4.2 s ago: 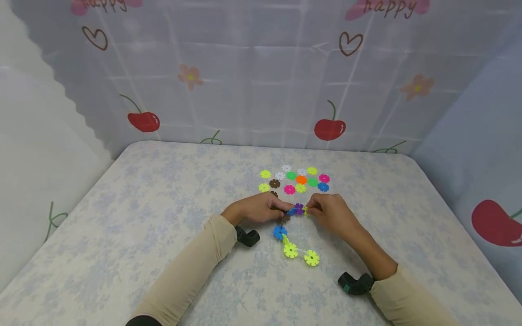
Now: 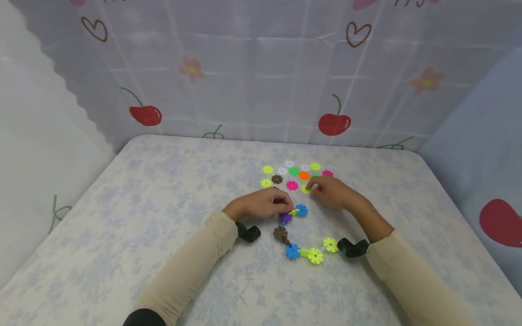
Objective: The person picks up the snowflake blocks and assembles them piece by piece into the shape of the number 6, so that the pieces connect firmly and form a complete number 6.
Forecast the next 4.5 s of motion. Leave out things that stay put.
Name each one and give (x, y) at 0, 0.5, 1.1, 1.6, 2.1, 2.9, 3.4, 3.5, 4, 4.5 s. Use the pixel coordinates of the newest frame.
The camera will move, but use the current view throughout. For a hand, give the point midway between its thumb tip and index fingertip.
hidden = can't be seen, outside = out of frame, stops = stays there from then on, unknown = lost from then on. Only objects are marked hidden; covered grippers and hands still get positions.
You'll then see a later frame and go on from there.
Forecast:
yellow snowflake block: (306, 188) (320, 205) (311, 212) (310, 212) (307, 210) stops
pink snowflake block: (328, 173) (328, 173) (328, 173) (328, 173) (328, 173) (328, 173) (328, 173) (328, 173) (327, 174) (325, 197)
right hand: (311, 193) (323, 205) (317, 214) (317, 213) (313, 213) (311, 214) (307, 212) (311, 204) (327, 175) (328, 196)

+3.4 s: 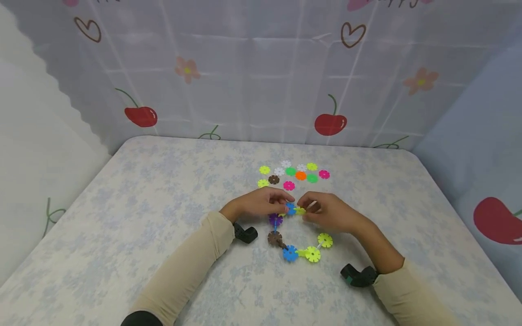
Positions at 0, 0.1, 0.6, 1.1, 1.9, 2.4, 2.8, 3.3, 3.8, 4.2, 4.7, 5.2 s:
pink snowflake block: (324, 174) (324, 174) (324, 174) (321, 197) (310, 212) (308, 214) (307, 213) (306, 213) (305, 212) (301, 208) stops
right hand: (304, 212) (307, 204) (323, 175) (324, 195) (314, 210) (313, 211) (311, 211) (309, 210) (308, 209) (305, 204) stops

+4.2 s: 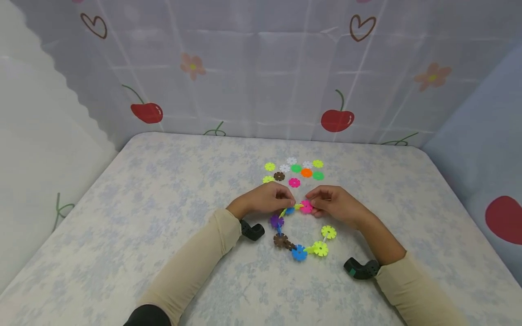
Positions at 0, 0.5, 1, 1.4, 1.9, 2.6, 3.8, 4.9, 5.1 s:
blue snowflake block: (290, 210) (289, 211) (289, 210) (289, 210) (288, 212) (283, 213) stops
yellow snowflake block: (298, 206) (298, 207) (297, 207) (297, 207) (296, 207) (291, 208) stops
pink snowflake block: (307, 206) (307, 208) (306, 207) (306, 207) (305, 208) (299, 208) stops
green snowflake block: (318, 176) (318, 176) (318, 176) (318, 176) (318, 176) (323, 190) (308, 206) stops
right hand: (311, 202) (311, 201) (311, 201) (311, 201) (316, 192) (326, 191) (314, 208) (312, 193) (315, 188)

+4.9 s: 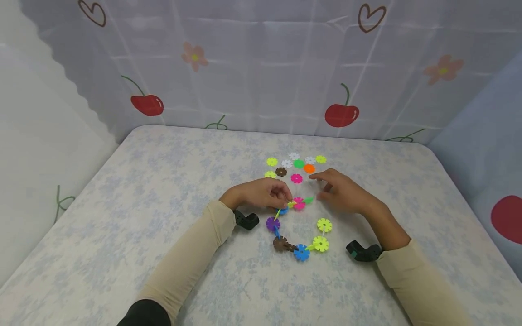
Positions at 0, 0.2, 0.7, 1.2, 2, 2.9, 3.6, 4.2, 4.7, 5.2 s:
pink snowflake block: (299, 204) (298, 204) (293, 205) (293, 205) (293, 205) (290, 204) stops
green snowflake block: (308, 200) (307, 200) (302, 201) (303, 200) (304, 201) (309, 203) (300, 203) stops
orange snowflake block: (309, 168) (309, 168) (309, 168) (312, 175) (313, 196) (312, 211) (312, 211) (312, 211) (311, 199) (308, 201)
right hand: (315, 188) (318, 183) (316, 180) (317, 183) (310, 201) (318, 208) (309, 209) (305, 210) (311, 196) (309, 198)

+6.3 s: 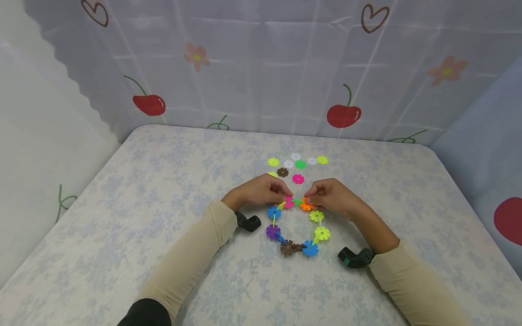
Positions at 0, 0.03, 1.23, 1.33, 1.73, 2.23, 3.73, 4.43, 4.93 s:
multicolored snowflake block chain: (310, 248) (310, 248) (312, 244) (312, 243) (314, 244) (315, 244) (317, 240) stops
yellow snowflake block: (274, 221) (274, 221) (270, 228) (270, 229) (270, 235) stops
blue snowflake block: (274, 212) (274, 212) (268, 218) (268, 219) (265, 226) stops
yellow snowflake block: (281, 206) (282, 205) (273, 209) (272, 210) (268, 216) stops
pink snowflake block: (288, 203) (288, 203) (279, 206) (277, 206) (272, 210) stops
green snowflake block: (297, 202) (297, 202) (287, 202) (285, 202) (281, 205) (282, 205) (279, 204) stops
orange snowflake block: (307, 205) (307, 205) (293, 200) (292, 200) (287, 201) (289, 202) (286, 199) stops
pink snowflake block: (298, 179) (298, 179) (314, 188) (313, 188) (310, 191) (299, 199) stops
left hand: (290, 199) (290, 199) (280, 201) (279, 201) (273, 203) (290, 198) stops
right hand: (308, 201) (307, 201) (315, 189) (315, 190) (315, 191) (306, 200) (300, 205) (302, 201) (308, 201)

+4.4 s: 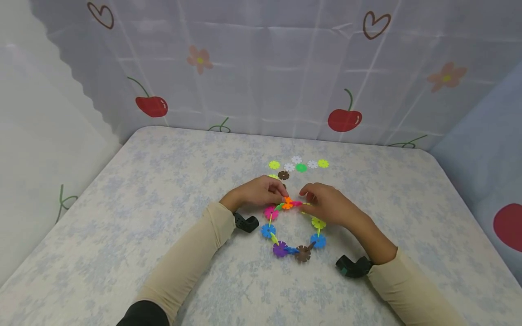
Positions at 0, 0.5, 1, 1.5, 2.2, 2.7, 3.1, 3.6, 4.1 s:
brown snowflake block: (284, 187) (284, 187) (284, 187) (284, 187) (284, 187) (284, 187) (284, 187) (294, 195) (299, 193)
right hand: (302, 204) (308, 205) (310, 203) (308, 202) (306, 203) (307, 194) (293, 188) (299, 193) (303, 194)

